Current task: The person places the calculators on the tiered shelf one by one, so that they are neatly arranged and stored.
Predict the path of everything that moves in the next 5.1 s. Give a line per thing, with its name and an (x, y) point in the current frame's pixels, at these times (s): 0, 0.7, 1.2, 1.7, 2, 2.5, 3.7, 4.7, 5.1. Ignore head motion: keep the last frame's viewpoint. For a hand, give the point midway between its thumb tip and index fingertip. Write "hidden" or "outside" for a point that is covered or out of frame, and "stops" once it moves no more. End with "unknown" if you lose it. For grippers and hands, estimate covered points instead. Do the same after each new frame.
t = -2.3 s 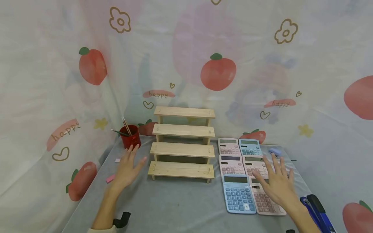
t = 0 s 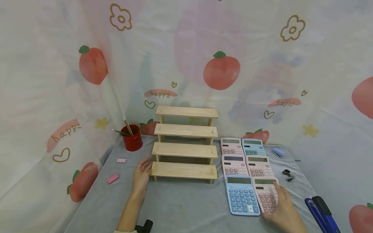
pink calculator: (269, 195) (268, 180) (257, 158) (235, 138) (224, 128) (204, 117) (173, 107) stops
right hand: (272, 201) (272, 186) (260, 164) (237, 143) (225, 132) (204, 120) (167, 109) (183, 120) (204, 142)

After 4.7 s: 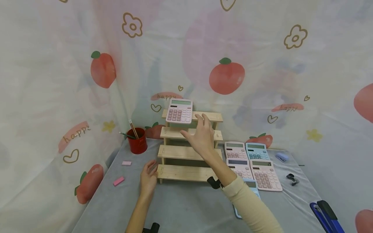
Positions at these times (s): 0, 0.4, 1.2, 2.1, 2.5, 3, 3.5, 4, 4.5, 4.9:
blue calculator: (251, 191) (251, 191) (251, 191) (249, 198) (250, 197) (250, 181) (243, 158) (230, 130) (216, 116) (209, 110)
right hand: (189, 123) (210, 144) (241, 191) (244, 203) (246, 202) (247, 186) (241, 161) (227, 132) (212, 117) (204, 113)

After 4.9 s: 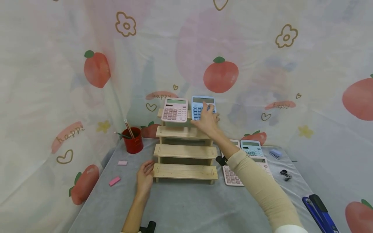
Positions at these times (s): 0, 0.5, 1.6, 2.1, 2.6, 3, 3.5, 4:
right hand: (199, 111) (199, 114) (241, 142) (258, 158) (263, 177) (259, 175) (263, 173) (260, 168)

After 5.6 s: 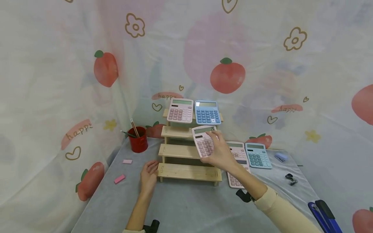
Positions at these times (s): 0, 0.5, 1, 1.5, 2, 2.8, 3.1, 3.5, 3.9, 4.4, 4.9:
pink calculator: (206, 142) (192, 139) (181, 135) stops
pink calculator: (238, 175) (238, 175) (238, 175) (238, 175) (238, 175) (238, 175) (240, 172) (240, 172) (243, 173) (242, 161) (225, 148)
right hand: (205, 146) (187, 144) (173, 139) (173, 140) (196, 154) (238, 171) (237, 177) (235, 178) (236, 178) (235, 166) (218, 155)

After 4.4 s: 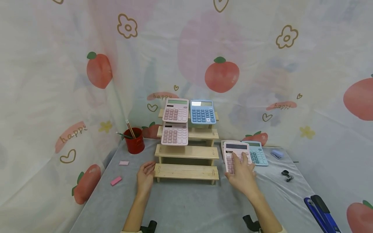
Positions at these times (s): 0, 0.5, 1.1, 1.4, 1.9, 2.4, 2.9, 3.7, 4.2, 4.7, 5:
pink calculator: (238, 159) (221, 147) (203, 139) (201, 137) stops
right hand: (231, 165) (214, 154) (196, 145) (194, 141) (193, 135) (211, 141) (242, 152) (250, 159) stops

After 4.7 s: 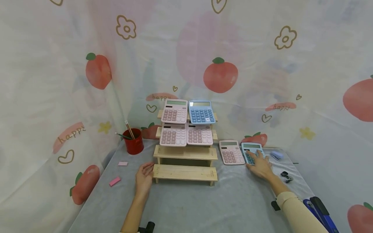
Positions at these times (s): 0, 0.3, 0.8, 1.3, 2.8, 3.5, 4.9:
light teal calculator: (254, 155) (255, 155) (255, 154) (254, 153) (195, 161) (182, 157) (171, 155)
right hand: (249, 159) (250, 159) (250, 159) (247, 159) (187, 169) (172, 161) (186, 159)

